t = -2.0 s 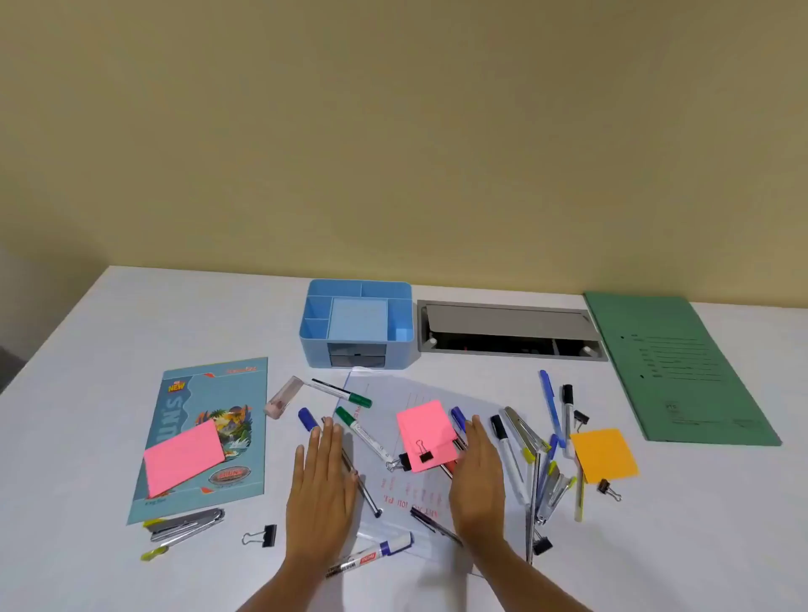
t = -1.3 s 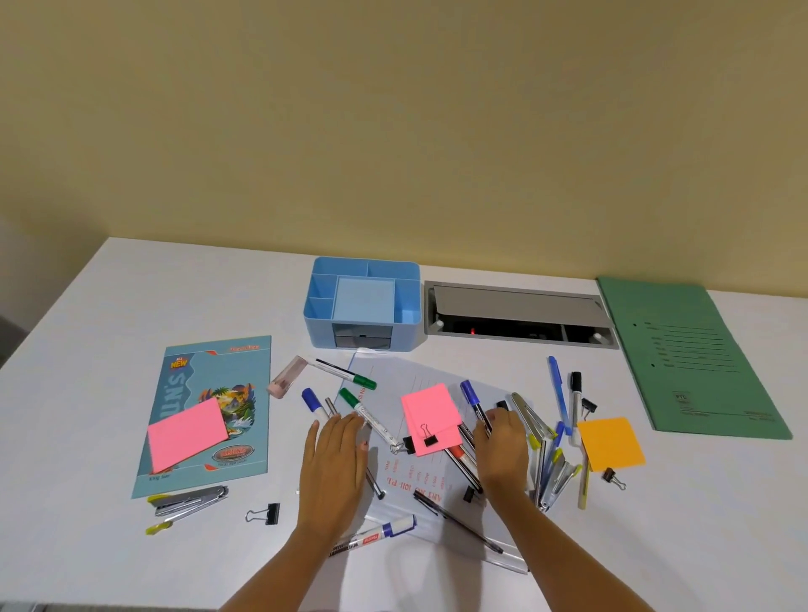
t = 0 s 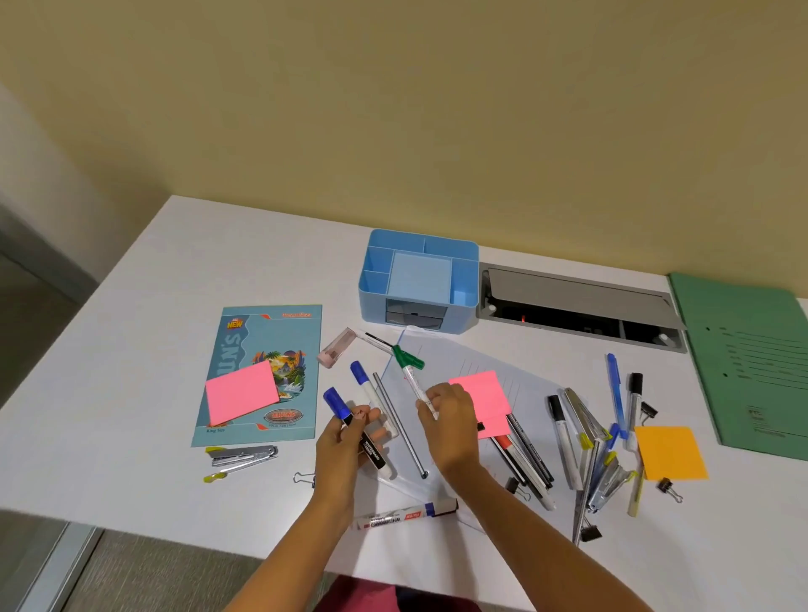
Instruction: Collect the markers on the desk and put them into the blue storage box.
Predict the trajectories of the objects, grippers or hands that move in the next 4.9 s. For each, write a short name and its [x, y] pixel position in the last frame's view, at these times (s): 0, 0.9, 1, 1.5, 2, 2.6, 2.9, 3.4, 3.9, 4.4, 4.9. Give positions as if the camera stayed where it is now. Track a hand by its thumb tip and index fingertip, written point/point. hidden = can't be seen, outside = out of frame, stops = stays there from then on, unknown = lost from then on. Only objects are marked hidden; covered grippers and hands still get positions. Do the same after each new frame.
blue-capped marker: [359, 432] [338, 446] [335, 449] [332, 450] [343, 442] [347, 444] [341, 440] [378, 417] hidden hidden hidden
green-capped marker: [415, 382] [343, 431] [341, 434] [338, 435] [352, 425] [357, 430] [353, 426] [395, 426] hidden hidden hidden
blue-capped marker: [374, 399] [374, 399] [368, 394] [370, 386] [348, 436] [349, 435] [347, 431] [387, 435] [371, 448] [376, 461] [386, 447]
green-capped marker: [391, 350] [391, 350] [391, 350] [391, 350] [391, 350] [391, 345] [412, 353] [408, 426] [389, 428] [394, 447] [400, 434]
whiteboard marker with blue and white cap: [405, 514] [405, 514] [405, 514] [405, 514] [405, 514] [405, 514] [405, 514] [405, 514] [405, 514] [416, 496] [443, 434]
left hand: [363, 412]/[366, 405] [343, 423]/[353, 420] [341, 426]/[351, 424] [335, 417]/[349, 422] [367, 423]/[367, 419] [364, 425]/[367, 422] [361, 422]/[363, 416] [401, 415]/[415, 416] [387, 414]/[401, 427] [394, 435]/[406, 443] [416, 435]/[417, 422]
right hand: [422, 395]/[427, 390] [386, 395]/[387, 390] [376, 399]/[385, 393] [383, 411]/[393, 409] [376, 439]/[378, 442] [413, 363]/[421, 347] [428, 356]/[431, 350] [404, 389]/[406, 382] [430, 411]/[417, 402] [449, 516]/[438, 499] [438, 419]/[449, 423]

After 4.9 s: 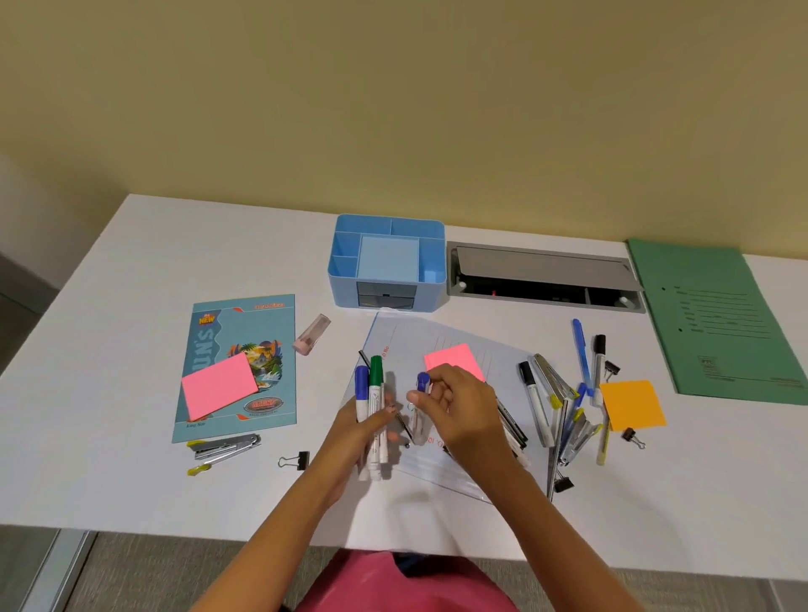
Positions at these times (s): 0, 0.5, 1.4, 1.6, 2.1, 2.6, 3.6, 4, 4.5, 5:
blue-capped marker: [362, 419] [393, 417] [392, 411] [395, 411] [395, 405] [400, 413] [415, 399] [394, 379] [413, 358] [404, 349]
green-capped marker: [377, 409] [407, 405] [406, 402] [409, 402] [406, 384] [410, 390] [426, 384] [403, 358] [423, 333] [414, 323]
red-capped marker: [501, 435] [501, 435] [498, 420] [488, 398] [419, 411] [424, 416] [416, 405] [413, 401] [428, 380] [419, 372]
black-capped marker: [535, 404] [535, 404] [535, 404] [535, 404] [535, 404] [533, 389] [433, 377] [425, 389] [441, 368] [431, 359]
black-capped marker: [598, 368] [598, 368] [598, 368] [598, 368] [598, 368] [598, 368] [598, 368] [598, 368] [600, 361] [591, 337]
left hand: [393, 407]/[393, 396] [422, 398]/[423, 390] [422, 402]/[426, 399] [423, 404]/[430, 397] [427, 388]/[427, 387] [431, 397]/[431, 393] [446, 374]/[446, 374] [435, 377]/[434, 381] [454, 361]/[452, 358] [445, 351]/[439, 350]
right hand: [412, 390]/[422, 392] [419, 362]/[425, 366] [501, 429]/[509, 424] [489, 415]/[493, 419] [422, 408]/[437, 405] [526, 397]/[541, 385] [436, 394]/[451, 394] [479, 379]/[477, 385] [600, 374]/[611, 376] [583, 351]/[593, 360]

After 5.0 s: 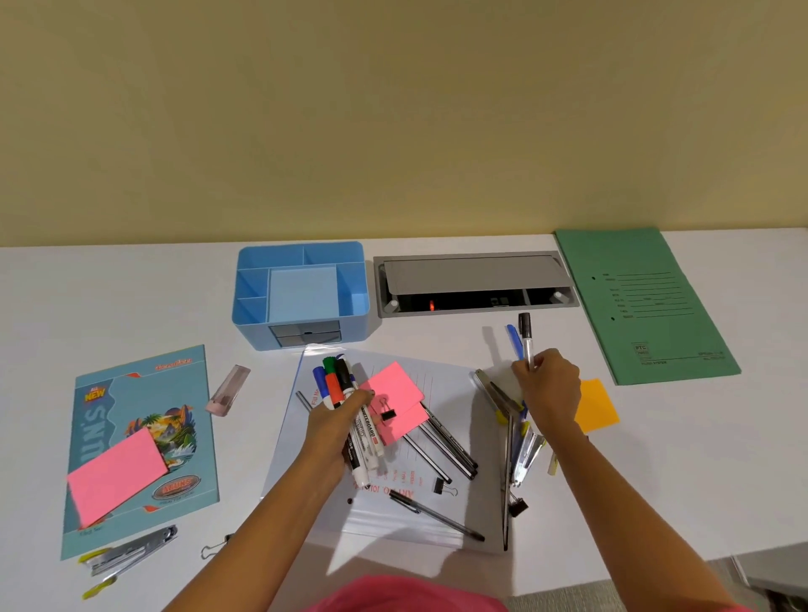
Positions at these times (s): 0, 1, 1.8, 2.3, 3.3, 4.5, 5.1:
blue-capped marker: hidden hidden [302, 379] [307, 361] [324, 345] [251, 246] [219, 235]
blue-capped marker: [328, 401] [288, 384] [304, 357] [316, 350] [338, 328] [257, 219] [219, 204]
green-capped marker: [333, 372] [294, 357] [315, 342] [334, 338] [356, 330] [275, 204] [232, 198]
whiteboard marker with blue and white cap: hidden hidden [332, 339] [351, 359] [369, 361] [293, 239] [250, 223]
red-capped marker: [348, 423] [310, 410] [315, 388] [324, 380] [335, 363] [262, 245] [228, 235]
black-capped marker: [360, 406] [318, 386] [329, 377] [337, 383] [345, 377] [268, 235] [229, 223]
black-capped marker: [528, 347] [337, 390] [341, 362] [346, 356] [361, 339] hidden hidden
left hand: [374, 395]/[369, 394] [342, 376]/[331, 376] [360, 383]/[346, 378] [371, 386]/[313, 341] [340, 361]/[367, 342] [234, 317]/[236, 301] [235, 299]/[223, 262]
right hand: [522, 363]/[533, 371] [366, 396]/[337, 404] [347, 345]/[327, 341] [292, 378]/[316, 355] [303, 349]/[345, 309] [240, 224]/[262, 219] [203, 220]/[225, 193]

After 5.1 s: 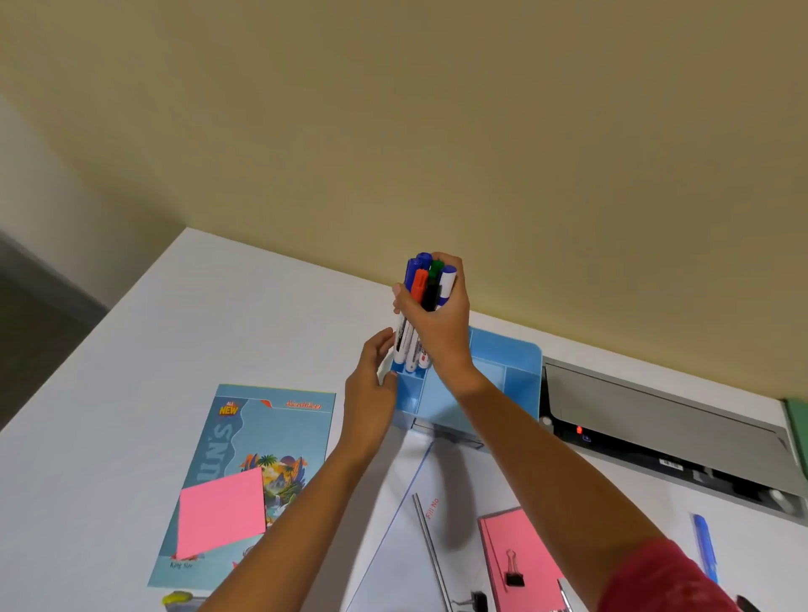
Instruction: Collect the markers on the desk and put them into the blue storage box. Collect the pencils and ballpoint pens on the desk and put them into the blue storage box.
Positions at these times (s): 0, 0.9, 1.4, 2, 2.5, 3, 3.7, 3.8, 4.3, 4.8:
blue-capped marker: [405, 309] [407, 326] [408, 335] [405, 337] [401, 344] [401, 347] [401, 347] [401, 347] hidden hidden
blue-capped marker: [419, 278] [424, 323] [419, 331] [417, 332] [412, 334] [412, 339] [412, 339] [412, 339] hidden hidden
green-capped marker: [434, 275] [432, 315] [431, 338] [427, 340] [423, 341] [425, 344] [425, 344] [425, 344] hidden hidden
whiteboard marker with blue and white cap: [439, 303] [425, 355] [425, 358] [424, 358] stops
red-capped marker: [413, 309] [400, 340] [401, 344] [399, 351] [397, 356] stops
silver and black striped pencil: [433, 555] [433, 555] [433, 555] [433, 555] [433, 555] [433, 555] [433, 530] [429, 531] [411, 539] [417, 555]
left hand: [390, 372]/[392, 329] [401, 367]/[408, 336] [393, 355]/[405, 316] [399, 342]/[408, 318] [386, 343]/[403, 327] [363, 427]/[374, 410] outside/[417, 606] outside/[419, 606] outside outside
right hand: [395, 287]/[425, 262] [387, 348]/[407, 324] [399, 343]/[410, 322] [413, 351]/[418, 317] [435, 364]/[434, 332] [497, 449]/[485, 431] outside outside outside outside

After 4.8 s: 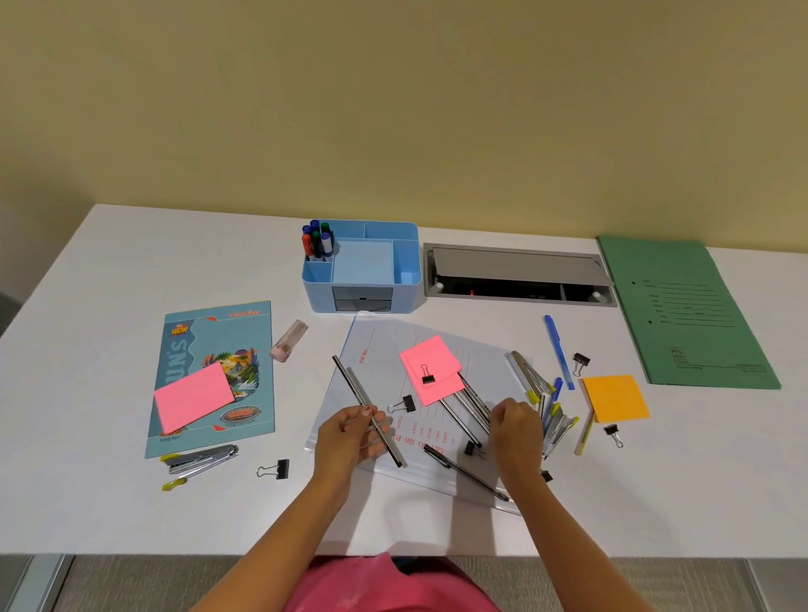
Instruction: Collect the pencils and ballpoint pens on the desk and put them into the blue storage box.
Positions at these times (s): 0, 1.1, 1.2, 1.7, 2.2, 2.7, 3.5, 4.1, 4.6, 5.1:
silver and black striped pencil: [367, 410] [382, 403] [382, 405] [383, 407] [395, 400] [384, 413] hidden hidden hidden hidden
silver and black striped pencil: [480, 401] [386, 394] [386, 397] [387, 397] [399, 394] [388, 407] hidden hidden hidden hidden
silver and black striped pencil: [476, 409] [476, 409] [473, 407] [475, 389] [401, 386] [390, 405] hidden hidden hidden hidden
silver and black striped pencil: [472, 414] [472, 414] [472, 414] [472, 414] [472, 414] [466, 414] [407, 402] [390, 412] [386, 415] hidden
silver and black striped pencil: [457, 419] [457, 419] [457, 419] [457, 419] [457, 419] [457, 419] [454, 417] [451, 416] [484, 408] [427, 390]
bunch of striped pencils: hidden hidden hidden hidden hidden hidden [398, 405] [380, 412] [376, 415] [397, 409]
left hand: [370, 412]/[379, 412] [396, 405]/[396, 402] [395, 405]/[396, 403] [397, 406]/[397, 404] [411, 404]/[408, 403] [397, 415]/[394, 412] [407, 411]/[400, 411] [394, 415]/[394, 410] [389, 416]/[390, 413] [413, 411]/[412, 407]
right hand: [498, 411]/[498, 415] [475, 413]/[474, 410] [485, 419]/[489, 415] [489, 417]/[498, 424] [413, 424]/[421, 430] [482, 429]/[487, 427] [420, 422]/[422, 427] [463, 428]/[469, 428] [517, 425]/[515, 418] [466, 422]/[461, 417]

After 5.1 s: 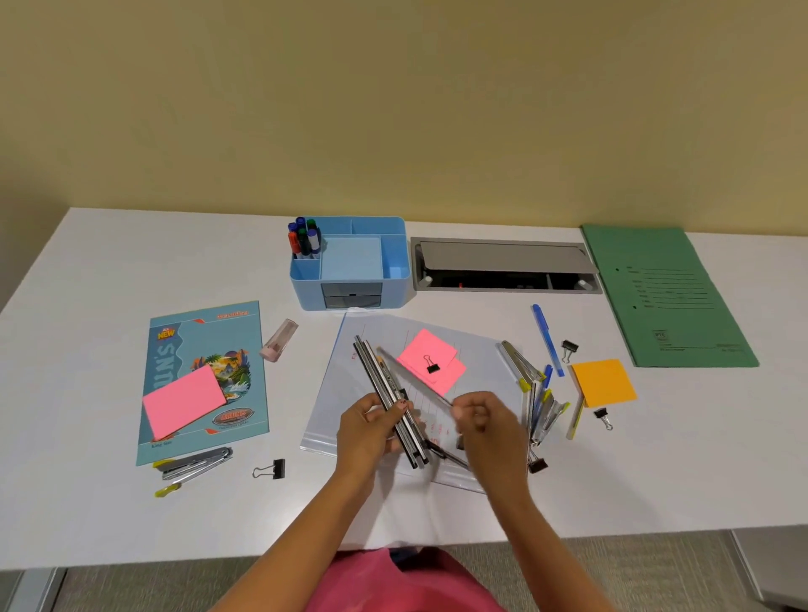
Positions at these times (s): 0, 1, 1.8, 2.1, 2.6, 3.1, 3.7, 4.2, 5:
bunch of striped pencils: [391, 403] [399, 362] [356, 297] [328, 233] [315, 254] stops
small pale pink stapler: [279, 339] [279, 339] [279, 339] [279, 339] [279, 339] [279, 339] [279, 339] [283, 333] [360, 382]
left hand: [407, 404]/[406, 400] [401, 393]/[414, 372] [338, 386]/[317, 363] [339, 412]/[312, 385] [345, 420]/[310, 384] [344, 419]/[307, 383] [307, 401]/[309, 383] [272, 350]/[269, 334] [368, 387]/[375, 393]
right hand: [460, 412]/[455, 408] [386, 373]/[375, 367] [353, 302]/[342, 297] [322, 240]/[319, 232] [303, 266]/[318, 258] [308, 270]/[323, 252] [378, 395]/[367, 381] [400, 427]/[387, 423] [376, 406]/[362, 379]

